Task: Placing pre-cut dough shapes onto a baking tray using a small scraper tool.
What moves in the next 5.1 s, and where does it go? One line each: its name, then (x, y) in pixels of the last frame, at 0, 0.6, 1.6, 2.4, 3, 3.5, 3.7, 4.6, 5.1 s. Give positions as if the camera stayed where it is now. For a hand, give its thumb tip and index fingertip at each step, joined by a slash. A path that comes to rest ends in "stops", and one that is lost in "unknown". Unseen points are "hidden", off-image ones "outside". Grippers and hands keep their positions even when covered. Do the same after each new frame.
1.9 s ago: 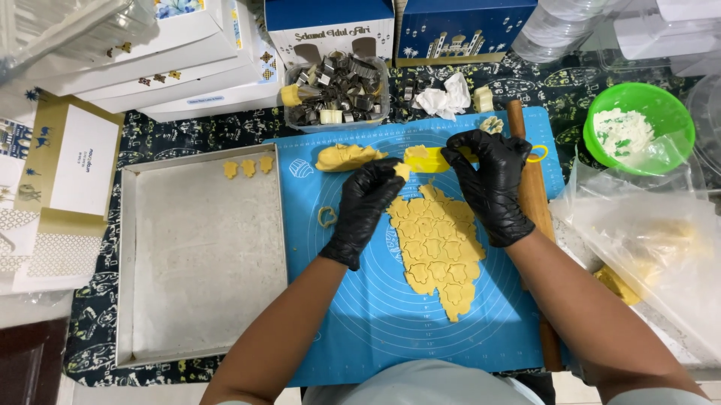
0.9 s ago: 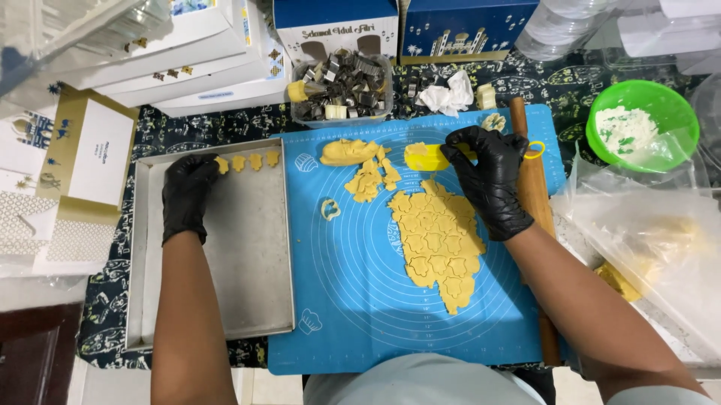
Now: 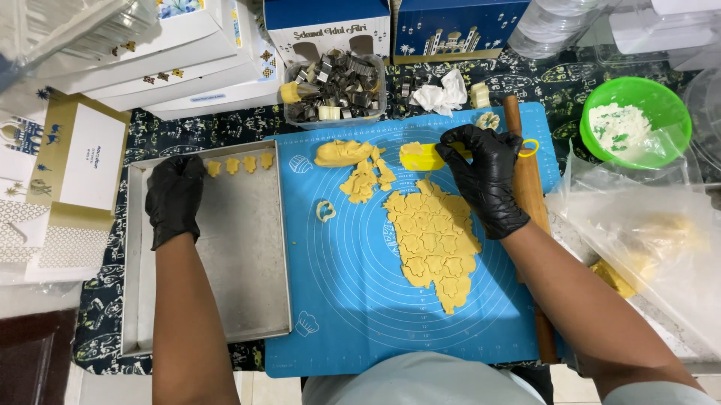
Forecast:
yellow plastic scraper: (431, 156) (431, 157) (432, 157) (463, 157) (453, 174) (460, 162) (454, 164) (443, 172) (443, 169)
small dough scrap: (412, 149) (412, 148) (413, 148) (445, 149) (432, 172) (441, 157) (436, 160) (423, 172) (424, 170)
left hand: (199, 160)/(198, 166) (196, 166)/(194, 164) (257, 152)/(253, 148) (388, 173)/(381, 167) (382, 172)/(376, 162) (377, 174)/(379, 157) (379, 174)/(381, 158) (403, 186)/(405, 169) (441, 186)/(422, 134)
right hand: (440, 143)/(443, 141) (440, 142)/(443, 140) (440, 142)/(444, 140) (474, 141)/(470, 133) (454, 163)/(446, 147) (470, 148)/(463, 138) (459, 149)/(454, 141) (436, 153)/(438, 145) (435, 146)/(438, 140)

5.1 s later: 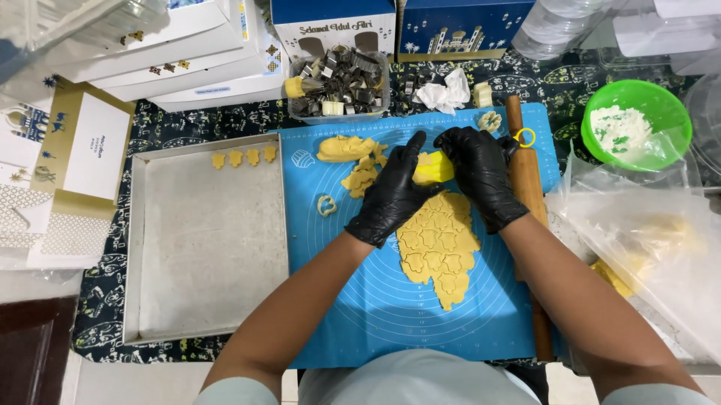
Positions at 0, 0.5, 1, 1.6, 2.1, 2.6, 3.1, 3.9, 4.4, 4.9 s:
yellow plastic scraper: (444, 166) (435, 165) (442, 159) (433, 157) (435, 157) (437, 155) (436, 154) (440, 167) (424, 163) (418, 176)
small dough scrap: (426, 166) (411, 166) hidden hidden hidden hidden hidden hidden hidden hidden
left hand: (442, 182)/(424, 130) (428, 167)/(425, 146) (354, 152)/(356, 135) (436, 166)/(402, 105) (374, 145)/(350, 105) (398, 208)/(389, 186) (384, 186)/(392, 173) (391, 186)/(396, 163) (388, 166)/(392, 146) (392, 169)/(390, 144)
right hand: (437, 143)/(440, 138) (434, 147)/(433, 144) (450, 139)/(444, 136) (438, 138)/(438, 137) (438, 139)/(442, 136) (442, 137)/(442, 135) (444, 139)/(441, 135) (440, 149)/(437, 143) (415, 150)/(421, 142) (404, 161)/(408, 153)

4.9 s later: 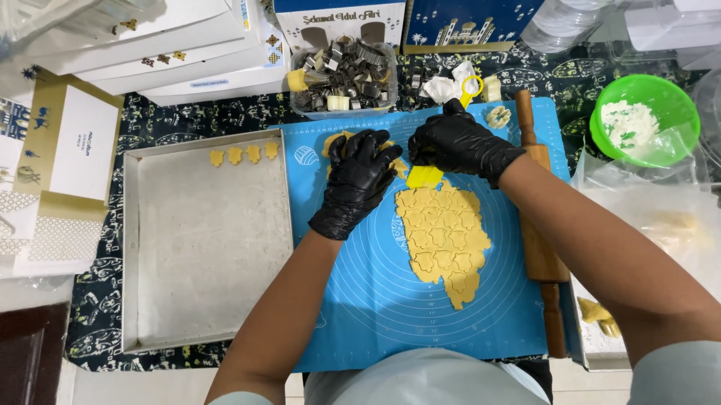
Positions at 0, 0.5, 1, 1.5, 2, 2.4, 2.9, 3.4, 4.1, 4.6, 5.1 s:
yellow plastic scraper: (427, 173) (425, 181) (426, 179) (443, 173) (439, 171) stops
flower-shaped dough cutout: hidden (406, 200) (406, 195) (415, 178) (415, 177) (416, 177) (415, 176) (414, 175) (415, 176) (253, 129) (201, 162)
flower-shaped dough cutout: hidden (423, 199) (423, 195) (430, 187) stops
left hand: (401, 166)/(399, 140) (401, 168)/(401, 142) (393, 168)/(401, 138) (399, 168)/(407, 152) (398, 163)/(401, 147) (371, 150)/(377, 143) (418, 182)/(420, 156) (419, 182)/(417, 155) (418, 178)/(415, 149) (252, 132)/(223, 103) (199, 158)/(180, 137)
right hand: (413, 157)/(416, 149) (408, 179)/(415, 169) (409, 174)/(415, 166) (436, 158)/(436, 153) stops

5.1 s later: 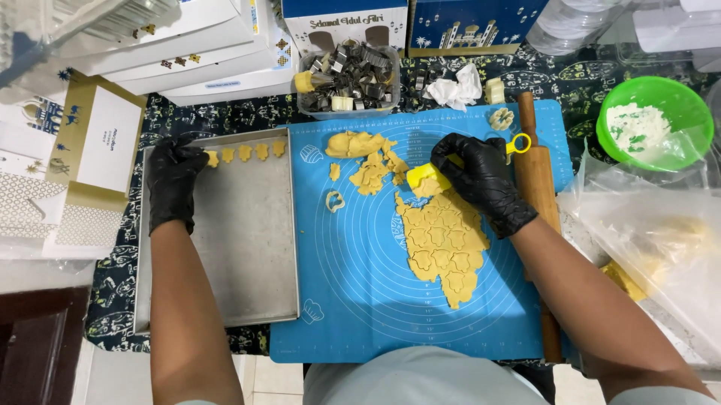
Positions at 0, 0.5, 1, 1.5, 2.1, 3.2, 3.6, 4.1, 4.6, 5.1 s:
flower-shaped dough cutout: (428, 187) (427, 187) (427, 187) (427, 187) (423, 180) (421, 184) (414, 180) (410, 174) (416, 168) (418, 166)
left hand: (210, 155)/(193, 135) (199, 145)/(193, 129) (198, 123)/(196, 119) (375, 137)/(362, 123) (430, 197)/(427, 146) (432, 192)/(422, 167) (426, 193)/(415, 160) (425, 193)/(420, 152) (413, 179)/(403, 144) (393, 162)/(390, 136)
right hand: (435, 158)/(435, 154) (437, 159)/(436, 155) (436, 159)/(434, 156) (435, 159)/(435, 152) (437, 152)/(437, 148) (435, 155)/(435, 148) (437, 153)/(438, 145) (440, 155)/(439, 144) (444, 150)/(442, 144) (446, 145)/(444, 142)

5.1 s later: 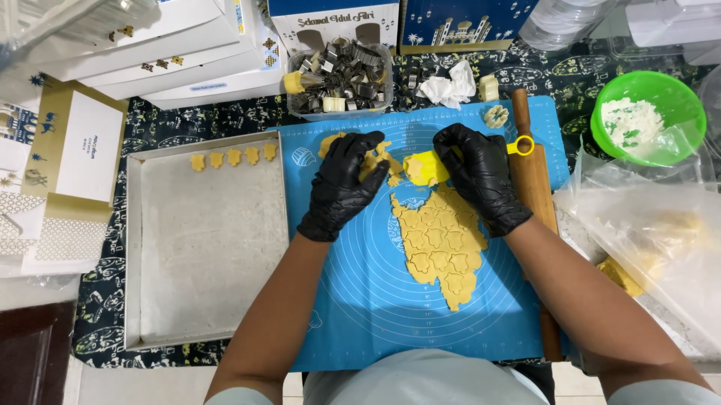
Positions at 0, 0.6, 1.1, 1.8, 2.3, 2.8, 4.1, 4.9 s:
flower-shaped dough cutout: (413, 166) (411, 170) (406, 166) (402, 165) (342, 125) (174, 164) stops
left hand: (387, 164)/(384, 137) (418, 182)/(411, 150) (412, 177)/(411, 148) (404, 169)/(398, 141) (351, 132)/(336, 110) (175, 159)/(163, 155) (169, 154)/(171, 165) (444, 186)/(431, 179)

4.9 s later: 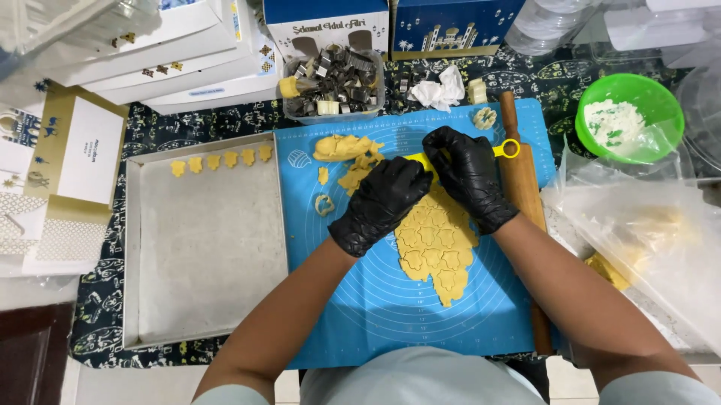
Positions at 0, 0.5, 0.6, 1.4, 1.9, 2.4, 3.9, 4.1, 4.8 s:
yellow plastic scraper: (422, 162) (428, 160) (426, 159) (475, 167) (471, 183) (469, 188) (417, 166) (413, 169) (413, 173)
piece of cut dough: hidden hidden hidden (453, 200) (453, 200) (453, 200) (400, 170) (395, 171) (393, 172)
left hand: (433, 183)/(421, 177) (366, 146)/(365, 138) (359, 147)/(358, 139) (362, 148)/(365, 131) (362, 149)/(364, 133) (361, 151)/(366, 132) (400, 169)/(388, 144) (400, 167)/(391, 142) (396, 166)/(394, 148)
right hand: (426, 148)/(427, 143) (430, 142)/(431, 141) (429, 141)/(430, 141) (474, 143)/(470, 139) (467, 166)/(462, 156) (464, 170)/(461, 165) (430, 162)/(425, 145) (426, 165)/(422, 147) (424, 171)/(419, 144)

